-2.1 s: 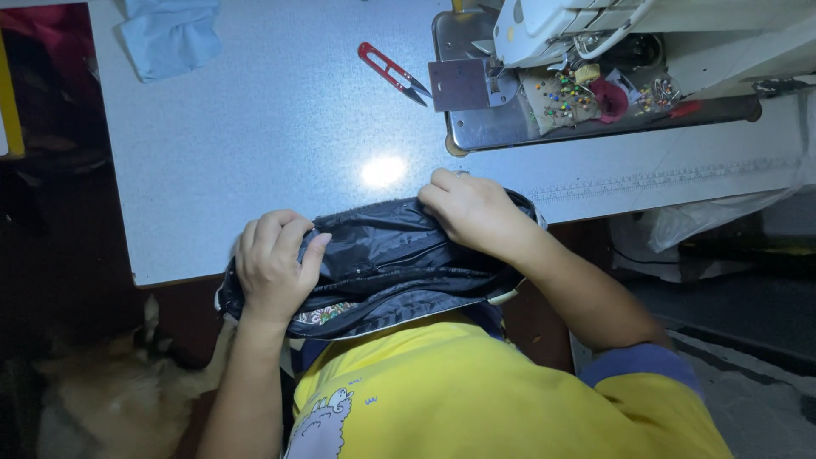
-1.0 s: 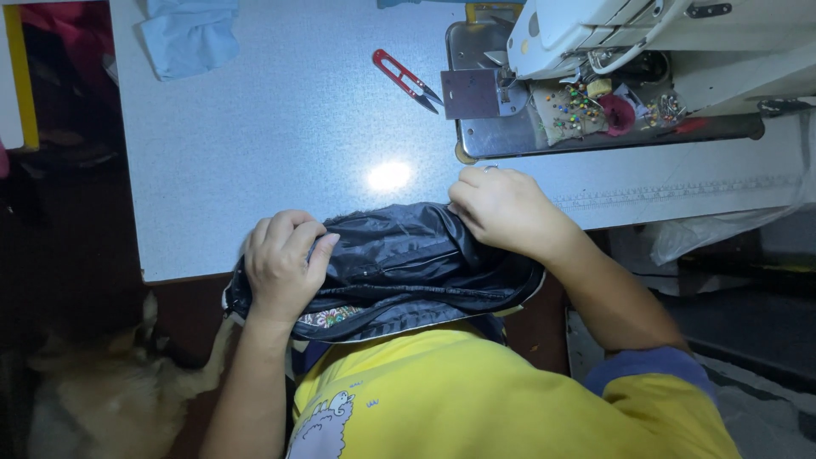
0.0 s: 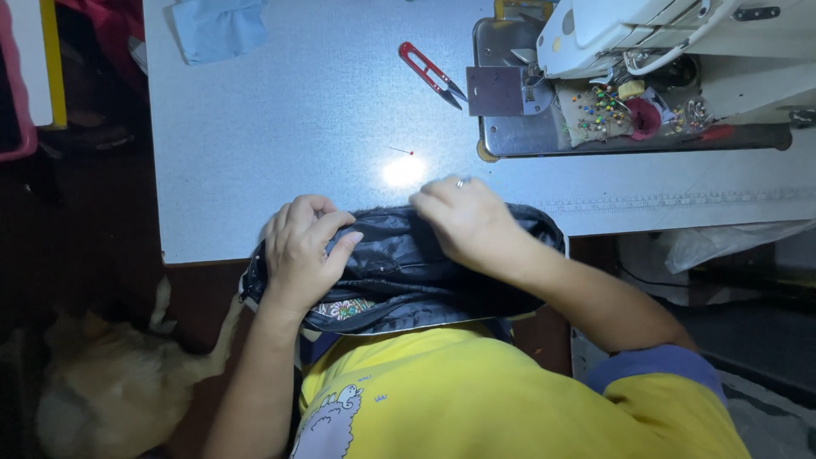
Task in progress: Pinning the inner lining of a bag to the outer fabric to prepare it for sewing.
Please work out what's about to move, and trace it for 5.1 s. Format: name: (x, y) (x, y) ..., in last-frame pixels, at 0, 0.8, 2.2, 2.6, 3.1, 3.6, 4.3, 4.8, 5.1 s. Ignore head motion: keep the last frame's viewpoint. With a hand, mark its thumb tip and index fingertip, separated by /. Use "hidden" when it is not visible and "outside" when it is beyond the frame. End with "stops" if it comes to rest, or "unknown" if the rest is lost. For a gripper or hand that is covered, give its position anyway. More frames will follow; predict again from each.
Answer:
bag with black lining: (400, 269) (403, 273) (406, 276) (406, 276) (406, 276) (409, 277) (413, 277) (416, 278) (419, 275)
left hand: (358, 233)/(348, 224) (365, 247)/(356, 234) (368, 244)/(361, 244) (373, 240)/(362, 239) (368, 240)/(362, 232) (367, 241)/(362, 239) (366, 238)/(367, 228) (421, 229)/(428, 212) (428, 228)/(440, 204)
right hand: (430, 210)/(418, 206) (421, 228)/(419, 230) (435, 255)/(433, 254) (436, 236)/(440, 240) (429, 229)/(426, 217) (430, 232)/(430, 225) (444, 229)/(443, 223) (447, 223)/(445, 217) (449, 223)/(451, 215)

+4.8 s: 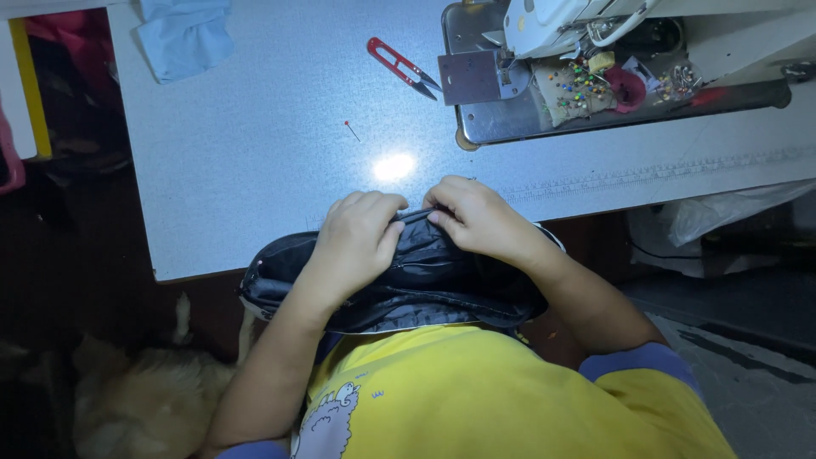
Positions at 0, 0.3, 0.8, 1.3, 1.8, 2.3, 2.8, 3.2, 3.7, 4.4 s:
left hand: (401, 225)/(407, 206) (409, 223)/(420, 198) (406, 222)/(424, 195) (409, 218)/(421, 196) (408, 214)/(422, 199) (408, 215)/(420, 200) (411, 217)/(422, 202) (403, 211)/(419, 200) (400, 223)/(406, 200) (366, 261)/(357, 272)
right hand: (428, 216)/(427, 210) (430, 216)/(431, 208) (442, 223)/(440, 208) (439, 218)/(438, 225) (440, 234)/(440, 243) (445, 221)/(438, 223) (439, 217)/(435, 203) (439, 219)/(438, 216) (446, 215)/(445, 212) (460, 239)/(454, 243)

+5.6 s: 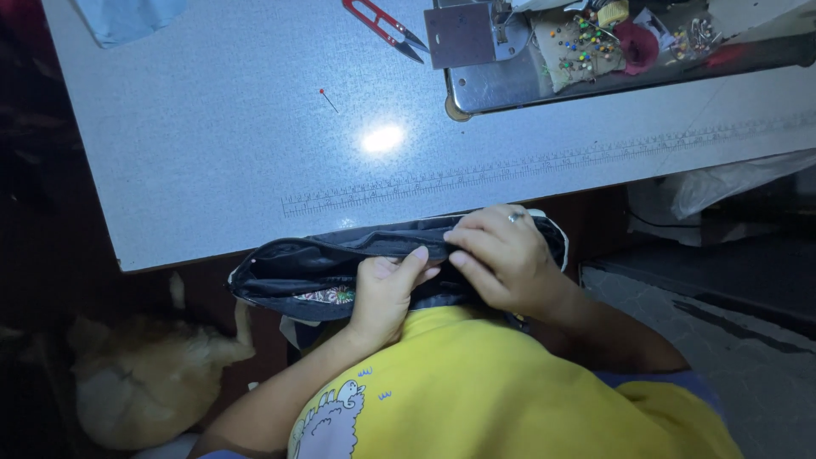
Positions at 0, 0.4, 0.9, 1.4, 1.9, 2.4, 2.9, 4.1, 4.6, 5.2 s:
bag with black lining: (399, 259) (399, 262) (396, 264) (373, 267) (370, 276) (376, 277) (373, 261) (380, 262) stops
left hand: (425, 252)/(432, 253) (425, 264)/(431, 257) (420, 272)/(426, 269) (404, 266)/(402, 263) (405, 275)/(406, 264) (409, 286)/(394, 283) (392, 273)/(392, 270) (404, 239)/(408, 238) (403, 232)/(406, 228) (403, 239)/(404, 237)
right hand: (454, 252)/(449, 240) (418, 239)/(416, 235) (416, 227)/(420, 235) (397, 215)/(382, 224) (350, 258)/(354, 246) (361, 258)/(368, 260) (405, 208)/(389, 208) (398, 216)/(399, 218) (405, 219)/(399, 219) (407, 215)/(398, 193)

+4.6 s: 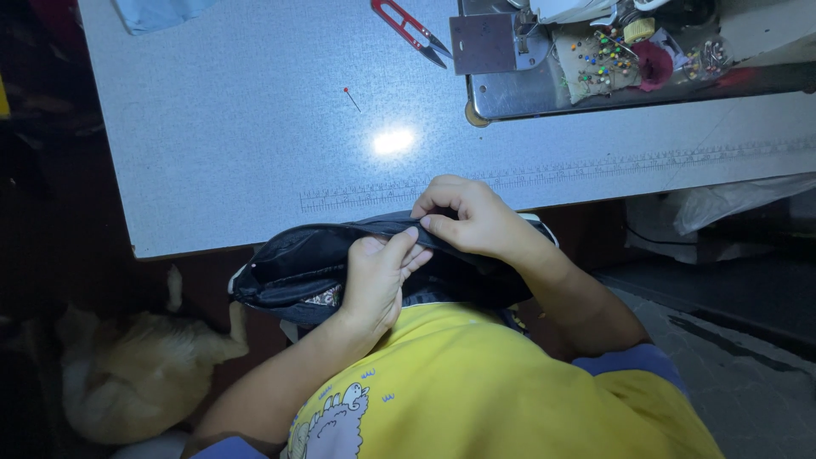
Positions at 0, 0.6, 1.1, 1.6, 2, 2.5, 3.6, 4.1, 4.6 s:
bag with black lining: (396, 259) (394, 258) (393, 256) (394, 257) (394, 257) (395, 257) (396, 259) (396, 260) (379, 232)
left hand: (417, 232)/(419, 228) (417, 239)/(416, 237) (416, 232)/(416, 230) (415, 225)/(416, 220) (418, 223)/(415, 220) (420, 225)/(415, 221) (406, 226)/(427, 219) (324, 240)/(316, 236) (289, 166)/(280, 177)
right hand: (423, 218)/(417, 217) (425, 215)/(416, 193) (426, 226)/(416, 207) (433, 219)/(418, 203) (431, 215)/(425, 214) (432, 225)/(424, 231) (441, 206)/(433, 206) (435, 188)/(434, 194) (408, 162)/(409, 162)

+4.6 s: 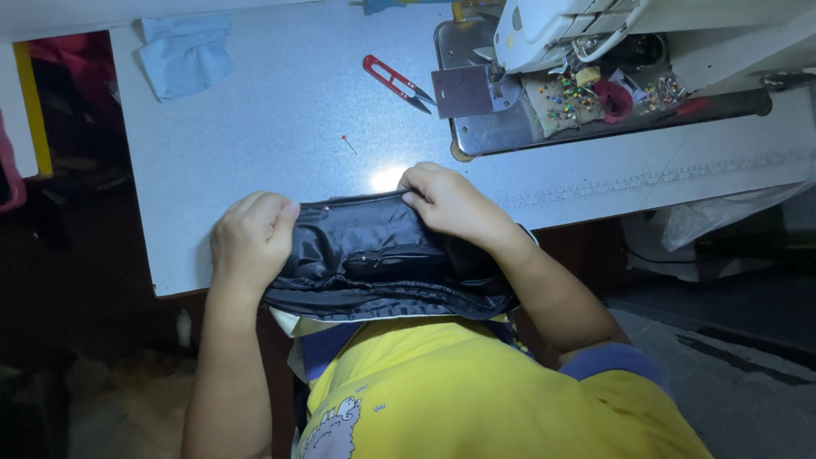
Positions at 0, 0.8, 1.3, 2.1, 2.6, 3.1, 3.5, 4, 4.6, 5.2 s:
left hand: (297, 203)/(289, 213) (387, 199)/(396, 170) (386, 198)/(395, 172) (388, 196)/(395, 170) (389, 196)/(396, 170) (391, 200)/(397, 171) (391, 202)/(398, 174) (393, 203)/(399, 179) (394, 198)/(401, 180) (395, 196)/(403, 182)
right hand: (404, 194)/(404, 195) (404, 190)/(405, 189) (413, 184)/(414, 187) (427, 208)/(427, 189) (448, 200)/(422, 192) (424, 209)/(428, 191) (437, 200)/(441, 199) (430, 192)/(432, 186) (430, 187)/(430, 184) (431, 187)/(433, 190)

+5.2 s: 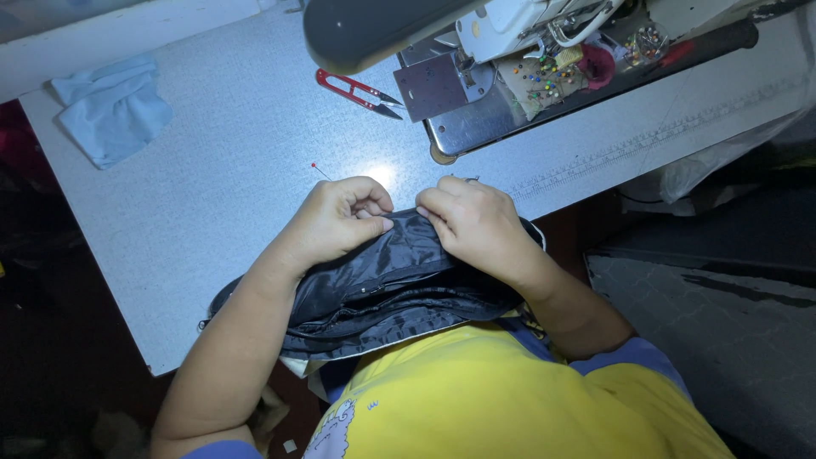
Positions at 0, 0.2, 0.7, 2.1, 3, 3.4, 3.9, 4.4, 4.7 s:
right hand: (423, 210)/(426, 212) (412, 216)/(417, 198) (404, 219)/(410, 220) (403, 216)/(410, 218) (402, 216)/(413, 219) (414, 225)/(414, 229) (414, 218)/(420, 225) (414, 221)/(408, 208) (413, 221)/(421, 223)

